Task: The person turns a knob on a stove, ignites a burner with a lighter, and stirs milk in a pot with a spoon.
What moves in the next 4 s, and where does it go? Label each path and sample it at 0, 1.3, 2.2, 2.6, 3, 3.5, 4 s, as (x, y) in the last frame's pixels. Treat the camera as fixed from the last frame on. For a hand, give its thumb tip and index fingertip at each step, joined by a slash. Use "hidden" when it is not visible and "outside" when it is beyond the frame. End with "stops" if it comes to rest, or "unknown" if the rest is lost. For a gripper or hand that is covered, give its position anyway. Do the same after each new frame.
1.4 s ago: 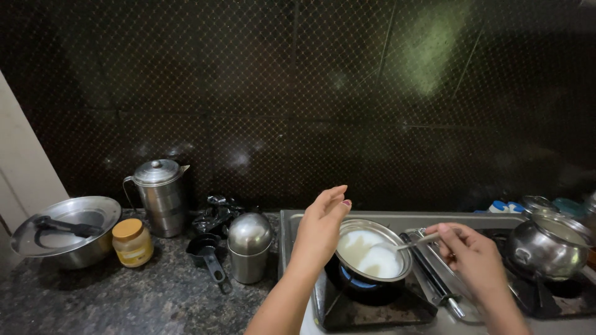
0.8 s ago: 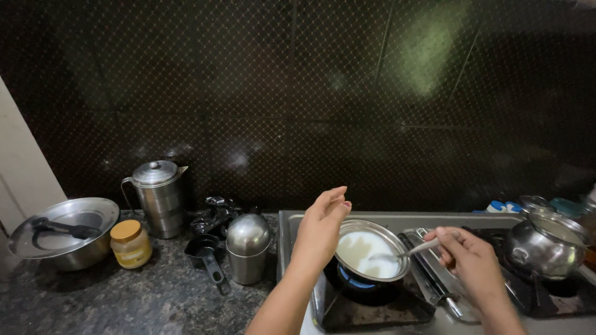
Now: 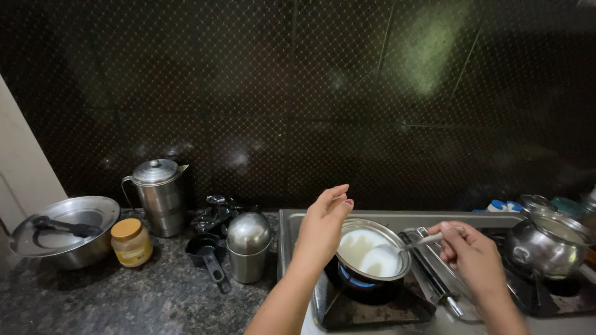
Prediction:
steel spoon: (410, 246) (395, 250) (391, 246) (411, 242) (395, 250) (394, 241) (409, 243)
right hand: (447, 225)/(431, 232) (435, 237)/(419, 241) (426, 234)/(410, 238) (439, 226)/(425, 230) (428, 231)/(413, 237) (424, 230)/(410, 233) (440, 225)/(426, 230)

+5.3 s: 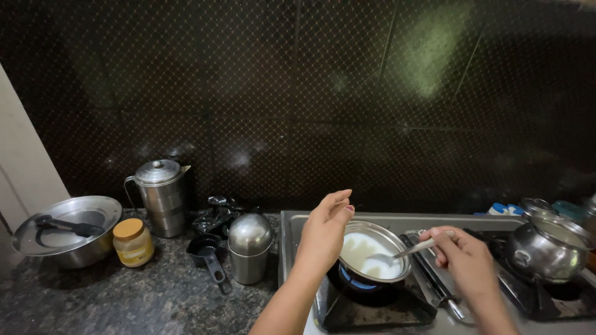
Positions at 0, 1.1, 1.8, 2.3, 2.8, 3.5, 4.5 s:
steel spoon: (406, 252) (402, 242) (409, 245) (396, 256) (411, 239) (402, 244) (390, 253)
right hand: (435, 231)/(422, 238) (429, 234)/(419, 229) (436, 230)/(425, 231) (434, 241)/(418, 246) (458, 230)/(441, 229) (433, 237)/(415, 236) (427, 237)/(409, 242)

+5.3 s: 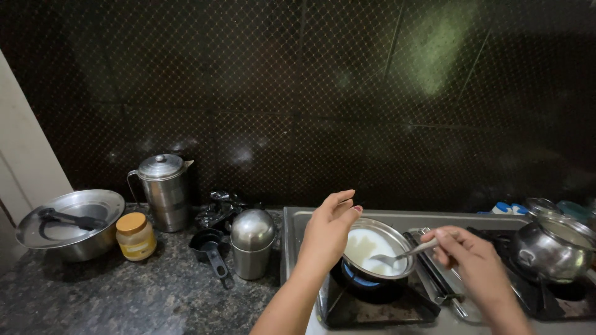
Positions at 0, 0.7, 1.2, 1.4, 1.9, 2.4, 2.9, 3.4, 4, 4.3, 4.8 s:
steel spoon: (407, 254) (401, 252) (399, 241) (403, 252) (404, 242) (415, 250) (404, 255) (399, 244) (411, 244) (401, 255) (409, 246)
left hand: (357, 208)/(351, 192) (357, 207)/(352, 191) (356, 209)/(350, 192) (356, 208)/(351, 192) (356, 209)/(351, 193) (358, 209)/(352, 192) (359, 209)/(353, 193) (358, 209)/(352, 192) (357, 211)/(341, 189) (348, 197)/(341, 191) (347, 197)/(347, 195)
right hand: (442, 232)/(426, 239) (434, 235)/(417, 241) (427, 232)/(415, 233) (433, 236)/(418, 241) (431, 234)/(419, 233) (447, 231)/(435, 237) (434, 239)/(421, 243) (428, 237)/(418, 238) (437, 237)/(428, 237) (435, 243)/(422, 244) (436, 240)/(425, 238)

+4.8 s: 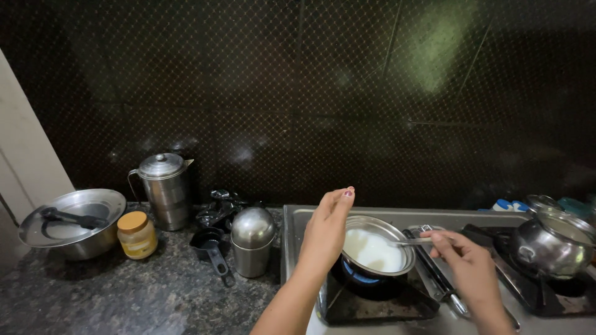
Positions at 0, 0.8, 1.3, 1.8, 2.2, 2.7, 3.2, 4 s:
steel spoon: (410, 242) (414, 241) (422, 235) (411, 240) (402, 252) (409, 242) (417, 247) (418, 245)
left hand: (347, 193)/(347, 192) (346, 190)/(346, 196) (350, 191)/(348, 197) (354, 198)/(354, 196) (355, 199)/(352, 197) (359, 202)/(351, 195) (363, 207)/(352, 196) (362, 207)/(350, 197)
right hand: (437, 236)/(425, 234) (452, 232)/(435, 235) (469, 227)/(451, 227) (439, 236)/(426, 233) (436, 237)/(422, 240) (431, 235)/(422, 236) (446, 233)/(433, 238) (444, 231)/(434, 235)

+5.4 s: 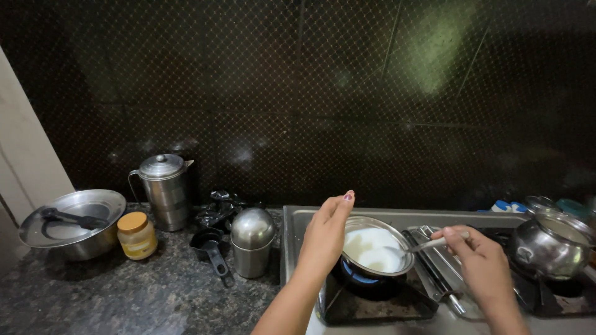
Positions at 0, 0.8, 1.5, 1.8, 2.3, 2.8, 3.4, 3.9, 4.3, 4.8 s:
steel spoon: (419, 247) (403, 251) (406, 248) (407, 248) (408, 241) (416, 239) stops
left hand: (349, 195)/(346, 202) (348, 195)/(348, 203) (350, 195)/(348, 202) (356, 198)/(353, 202) (373, 221)/(363, 207) (373, 223)/(365, 208) (368, 221)/(364, 210) stops
right hand: (447, 230)/(436, 237) (440, 238)/(424, 245) (439, 233)/(425, 239) (432, 240)/(431, 228) (439, 246)/(439, 239) (430, 246)/(429, 242) (390, 253)/(376, 256) (386, 258)/(374, 265) (390, 252)/(378, 257) (392, 253)/(399, 242)

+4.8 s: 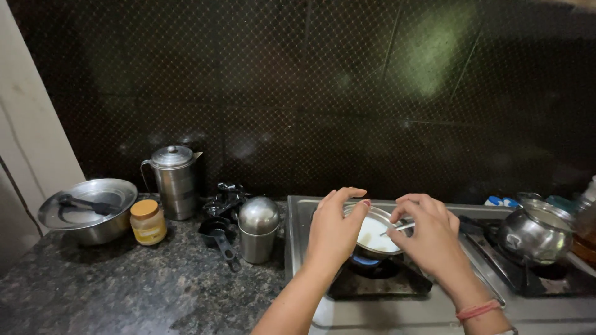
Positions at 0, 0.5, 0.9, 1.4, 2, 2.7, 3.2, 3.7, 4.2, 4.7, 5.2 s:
steel wire pot tongs: (482, 277) (482, 277) (482, 277) (482, 277) (482, 277) (482, 277) (445, 230) (483, 240) (467, 257) (453, 260) (449, 267)
left hand: (366, 203)/(362, 194) (379, 227)/(383, 222) (418, 301)/(421, 285) (431, 334)/(438, 320) outside (433, 334)/(437, 318) (392, 217)/(397, 204) (359, 194)/(361, 185) (359, 196)/(363, 189) (355, 198)/(360, 191) (352, 198)/(357, 192)
right hand: (389, 234)/(396, 224) (413, 252)/(413, 238) (412, 320)/(416, 297) outside outside (453, 329)/(448, 324) (443, 248)/(451, 230) (490, 248)/(500, 271) (467, 270)/(468, 280) (449, 264)/(457, 283) (452, 260)/(452, 273)

